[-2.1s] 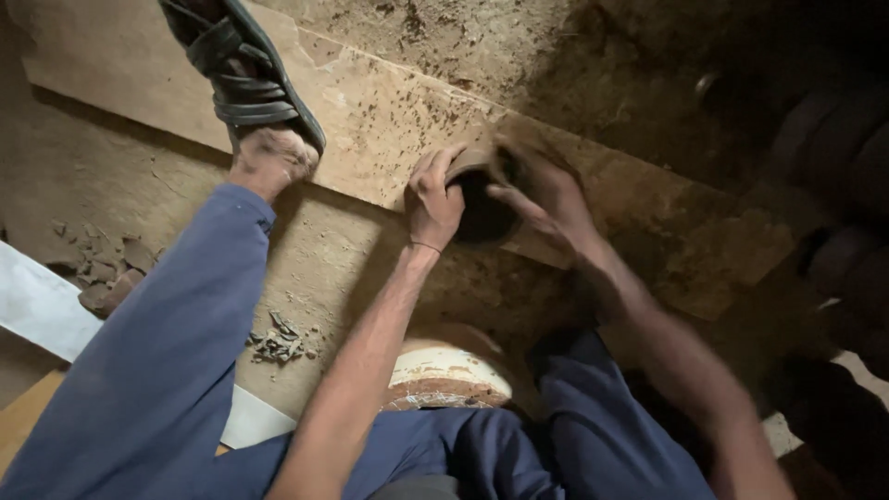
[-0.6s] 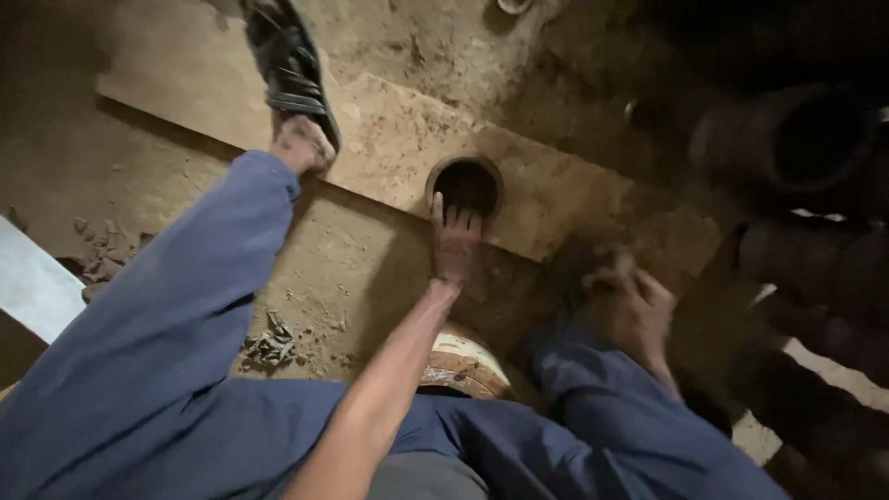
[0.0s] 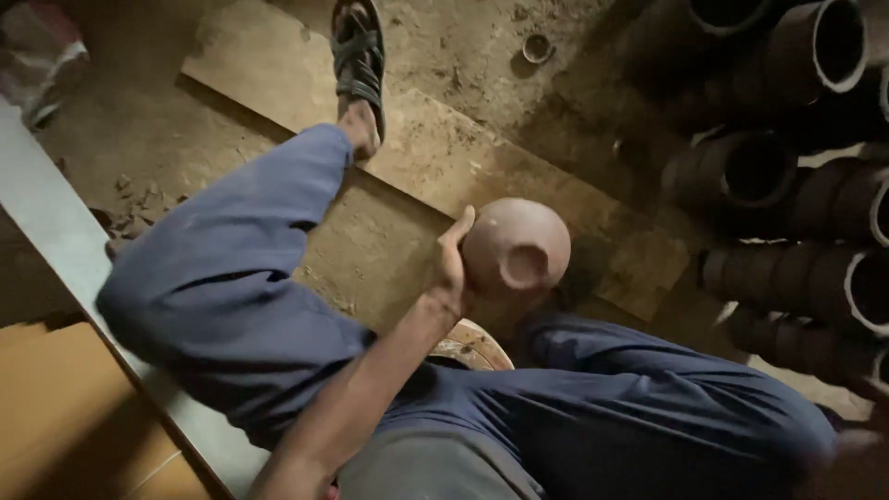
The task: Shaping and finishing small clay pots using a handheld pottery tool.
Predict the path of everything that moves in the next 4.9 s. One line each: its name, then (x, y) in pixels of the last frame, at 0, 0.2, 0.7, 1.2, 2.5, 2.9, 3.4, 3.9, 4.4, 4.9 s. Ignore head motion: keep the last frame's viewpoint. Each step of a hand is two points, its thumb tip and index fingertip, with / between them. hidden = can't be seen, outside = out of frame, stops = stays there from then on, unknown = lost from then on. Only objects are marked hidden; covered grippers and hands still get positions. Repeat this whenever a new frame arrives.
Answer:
small clay pot: (515, 250) (492, 299) (431, 333) (420, 338) (420, 324) (418, 328) (411, 335) (403, 328) (410, 309) (408, 299)
ring-shaped scraping tool: hidden (618, 271) (503, 283) (436, 332) (436, 341) (447, 382) (441, 374) (428, 352) (448, 373) (441, 300)
left hand: (467, 210)/(503, 220) (451, 261)/(472, 261) (400, 307)/(398, 332) (404, 304)/(396, 333) (407, 307)/(395, 334) (398, 306)/(384, 338) (387, 295)/(381, 332) (383, 290)/(388, 328) (354, 273)/(381, 273) (379, 286)/(405, 285)
right hand: (641, 248)/(608, 255) (584, 258)/(548, 261) (488, 288)/(484, 279) (406, 347)/(442, 297) (410, 352)/(432, 309) (418, 388)/(442, 339) (406, 378)/(440, 333) (394, 354)/(428, 316) (428, 371)/(445, 347) (410, 316)/(453, 262)

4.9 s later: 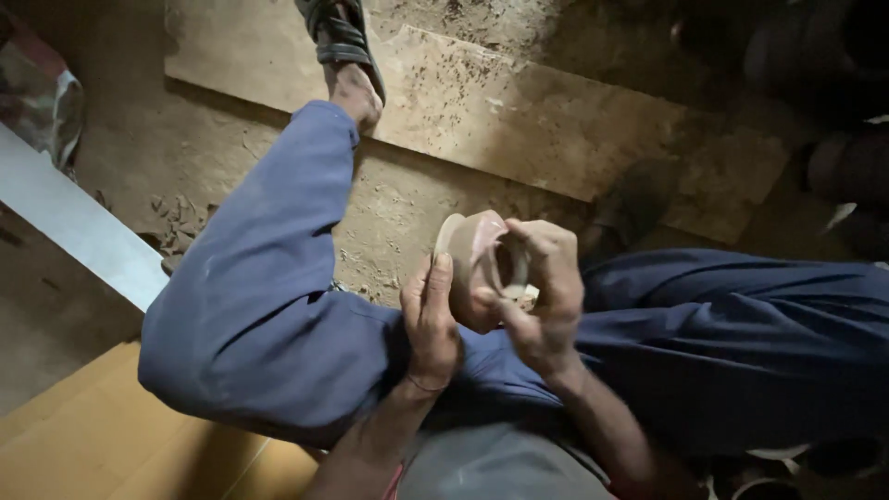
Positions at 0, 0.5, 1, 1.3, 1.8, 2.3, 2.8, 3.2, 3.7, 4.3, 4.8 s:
small clay pot: (472, 269) (467, 264) (471, 273) (491, 285) (519, 311) (507, 297) (500, 297) (502, 301) (527, 308) (502, 301) (501, 302)
ring-shaped scraping tool: (511, 267) (485, 326) (491, 337) (535, 251) (537, 248) (539, 245) (540, 243) (518, 237) (589, 268) (526, 326) (527, 331)
left hand: (439, 259)/(466, 254) (411, 249)/(437, 229) (409, 251)/(439, 231) (458, 315)/(474, 299) (476, 309)/(503, 302) (496, 347)/(516, 310) (504, 331)/(484, 337) (510, 335)/(476, 346) (497, 294)/(489, 322) (481, 301)/(495, 308) (481, 301)/(480, 323)
right hand: (479, 288)/(519, 222) (457, 332)/(493, 286) (460, 340)/(496, 290) (550, 248)/(519, 239) (595, 258)/(574, 218) (565, 231)/(536, 227) (562, 237)/(533, 229) (542, 237)/(508, 235) (594, 302)/(595, 237) (483, 338)/(530, 283) (495, 338)/(523, 292)

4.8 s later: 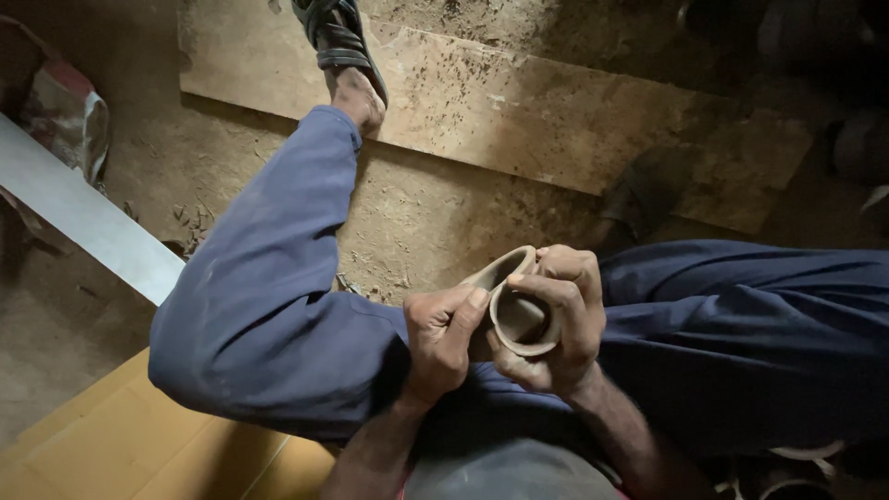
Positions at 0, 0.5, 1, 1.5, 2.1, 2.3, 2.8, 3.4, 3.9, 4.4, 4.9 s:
small clay pot: (500, 289) (504, 303) (497, 303) (493, 300) (495, 284) (492, 278) (481, 266) (477, 273) (487, 273) (487, 277) (487, 289)
ring-shaped scraping tool: (525, 317) (541, 346) (540, 339) (529, 327) (588, 287) (545, 265) (505, 343) (518, 291) (527, 320) (558, 301) (547, 293)
left hand: (480, 289)/(481, 311) (472, 290)/(481, 306) (458, 272)/(471, 308) (456, 271)/(473, 305) (425, 262)/(466, 254) (447, 268)/(475, 274) (416, 248)/(451, 227) (432, 272)/(460, 249) (414, 254)/(454, 235) (408, 254)/(459, 241) (417, 259)/(464, 248)
right hand: (494, 325)/(520, 277) (501, 361)/(537, 301) (498, 353)/(540, 300) (489, 335)/(529, 288) (570, 290)/(579, 300) (514, 290)/(560, 226) (475, 341)/(515, 294) (481, 308)/(531, 253) (500, 340)/(531, 279) (536, 300)/(561, 258) (543, 323)/(550, 242)

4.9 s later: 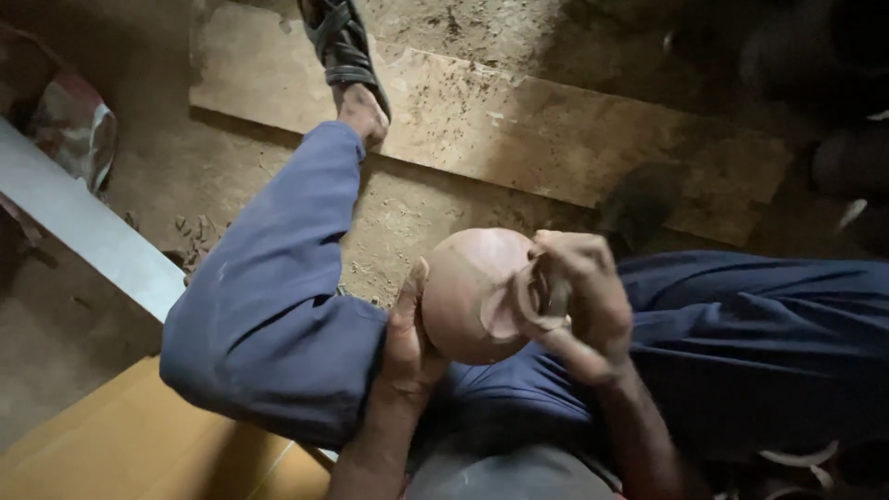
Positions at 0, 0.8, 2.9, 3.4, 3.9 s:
small clay pot: (482, 296) (479, 295) (519, 317) (485, 318) hidden
ring-shaped scraping tool: (542, 296) (538, 315) (544, 257) hidden hidden
right hand: (539, 325)/(543, 246) (520, 344)/(534, 268) (569, 258)/(536, 235) (542, 297)/(511, 293) unknown

